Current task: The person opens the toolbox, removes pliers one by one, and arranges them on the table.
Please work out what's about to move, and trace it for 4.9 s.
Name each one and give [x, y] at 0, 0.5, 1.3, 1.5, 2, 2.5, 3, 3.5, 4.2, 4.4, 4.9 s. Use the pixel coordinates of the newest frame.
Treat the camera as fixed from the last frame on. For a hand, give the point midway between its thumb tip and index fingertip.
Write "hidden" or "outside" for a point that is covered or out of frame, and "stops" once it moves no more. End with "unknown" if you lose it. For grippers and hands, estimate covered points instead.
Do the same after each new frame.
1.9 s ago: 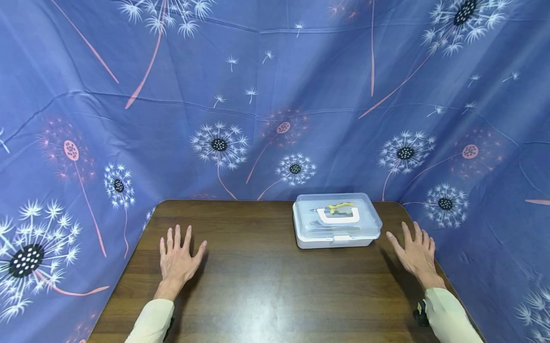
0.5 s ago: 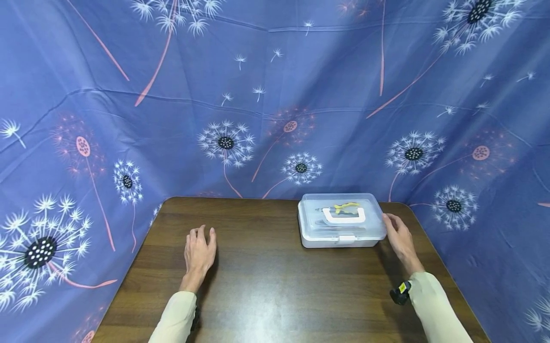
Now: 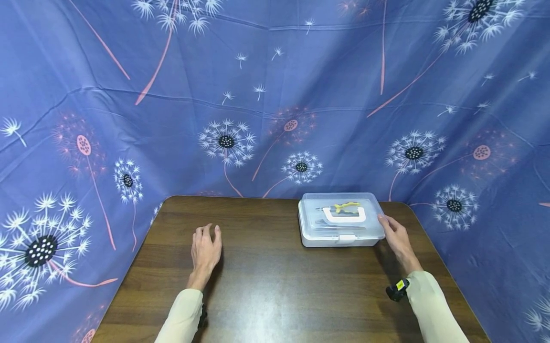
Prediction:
white plastic toolbox with clear lid: [342, 220] [338, 221] [324, 223] [321, 223] [310, 223] [301, 223] [293, 224] [287, 223] [285, 225] [284, 226] [282, 232]
left hand: [218, 227] [224, 227] [239, 224] [242, 223] [252, 219] [257, 215] [257, 214] [253, 214] [250, 216] [249, 218] [247, 224]
right hand: [389, 216] [385, 218] [370, 221] [365, 221] [355, 221] [343, 220] [334, 219] [328, 218] [326, 219] [326, 221] [326, 227]

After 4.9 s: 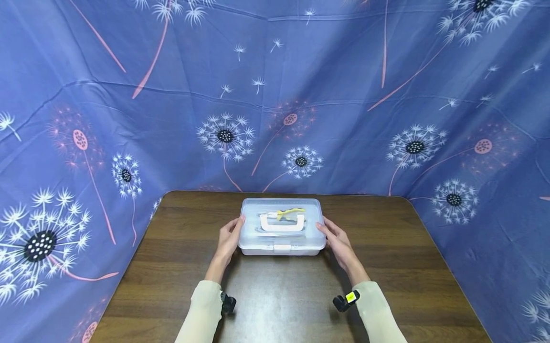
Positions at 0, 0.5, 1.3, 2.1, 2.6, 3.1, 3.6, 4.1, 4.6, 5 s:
white plastic toolbox with clear lid: [282, 227] [281, 233] [279, 244] [279, 251] stops
left hand: [246, 219] [244, 225] [241, 236] [238, 245] [237, 241] [238, 235] stops
right hand: [325, 222] [326, 228] [327, 240] [328, 248] [334, 262] [325, 283] [298, 287] [290, 284] stops

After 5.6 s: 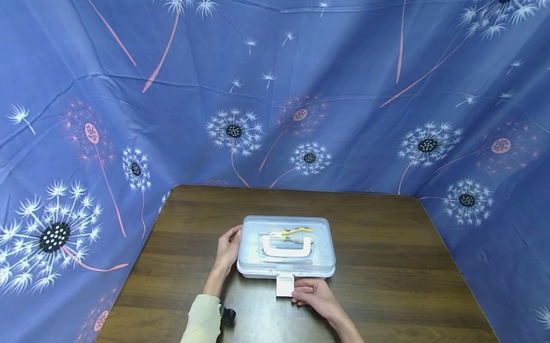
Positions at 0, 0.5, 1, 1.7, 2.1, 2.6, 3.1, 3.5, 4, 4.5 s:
right hand: [297, 292] [294, 291] [305, 289] [336, 269] [335, 267] [340, 263] [340, 254] [342, 248] [342, 232] [343, 218]

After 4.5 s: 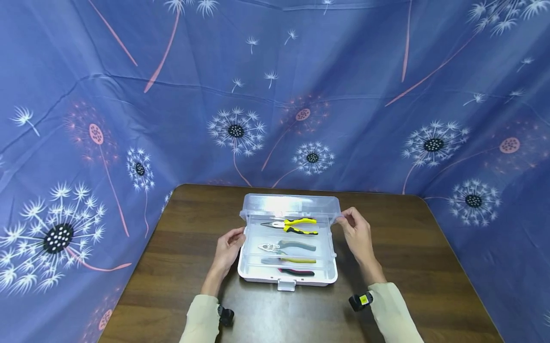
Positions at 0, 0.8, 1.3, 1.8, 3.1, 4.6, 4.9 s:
yellow and black needle-nose pliers: [292, 226] [292, 226] [292, 226] [292, 226] [292, 226] [292, 226] [289, 187]
right hand: [345, 219] [340, 203] [338, 200] [333, 200] [337, 196] [298, 186] [295, 188]

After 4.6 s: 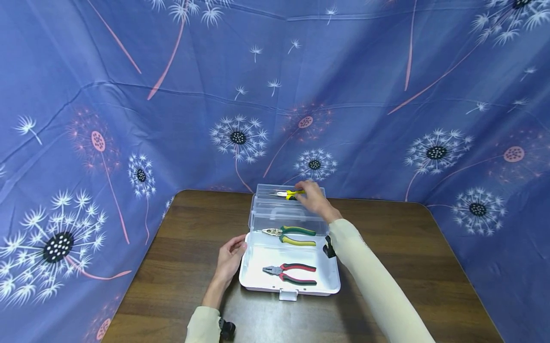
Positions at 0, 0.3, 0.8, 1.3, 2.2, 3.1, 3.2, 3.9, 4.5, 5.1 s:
yellow and black needle-nose pliers: [292, 194] [293, 195] [292, 196] [291, 195] [310, 190] [339, 199] [341, 201] [351, 228] [351, 241] [354, 243]
right hand: [300, 193] [297, 195] [295, 195] [295, 197] [313, 186] [345, 195] [348, 198] [357, 227] [358, 241] [362, 245]

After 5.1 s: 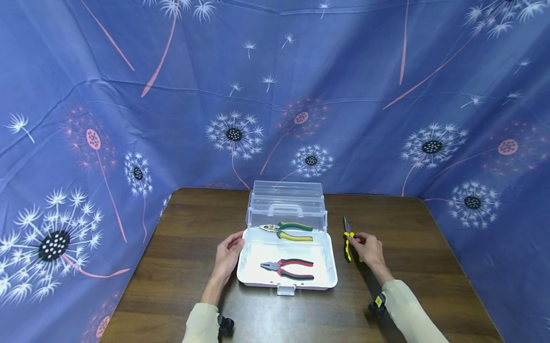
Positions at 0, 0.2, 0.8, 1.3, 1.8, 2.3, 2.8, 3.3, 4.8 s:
green and yellow combination pliers: [284, 231] [284, 231] [284, 231] [284, 231] [284, 231] [282, 230] [280, 231] [278, 234] [318, 215]
right hand: [359, 240] [360, 239] [348, 228] [324, 223] [299, 227] [289, 228] [284, 232] [279, 237] [322, 211]

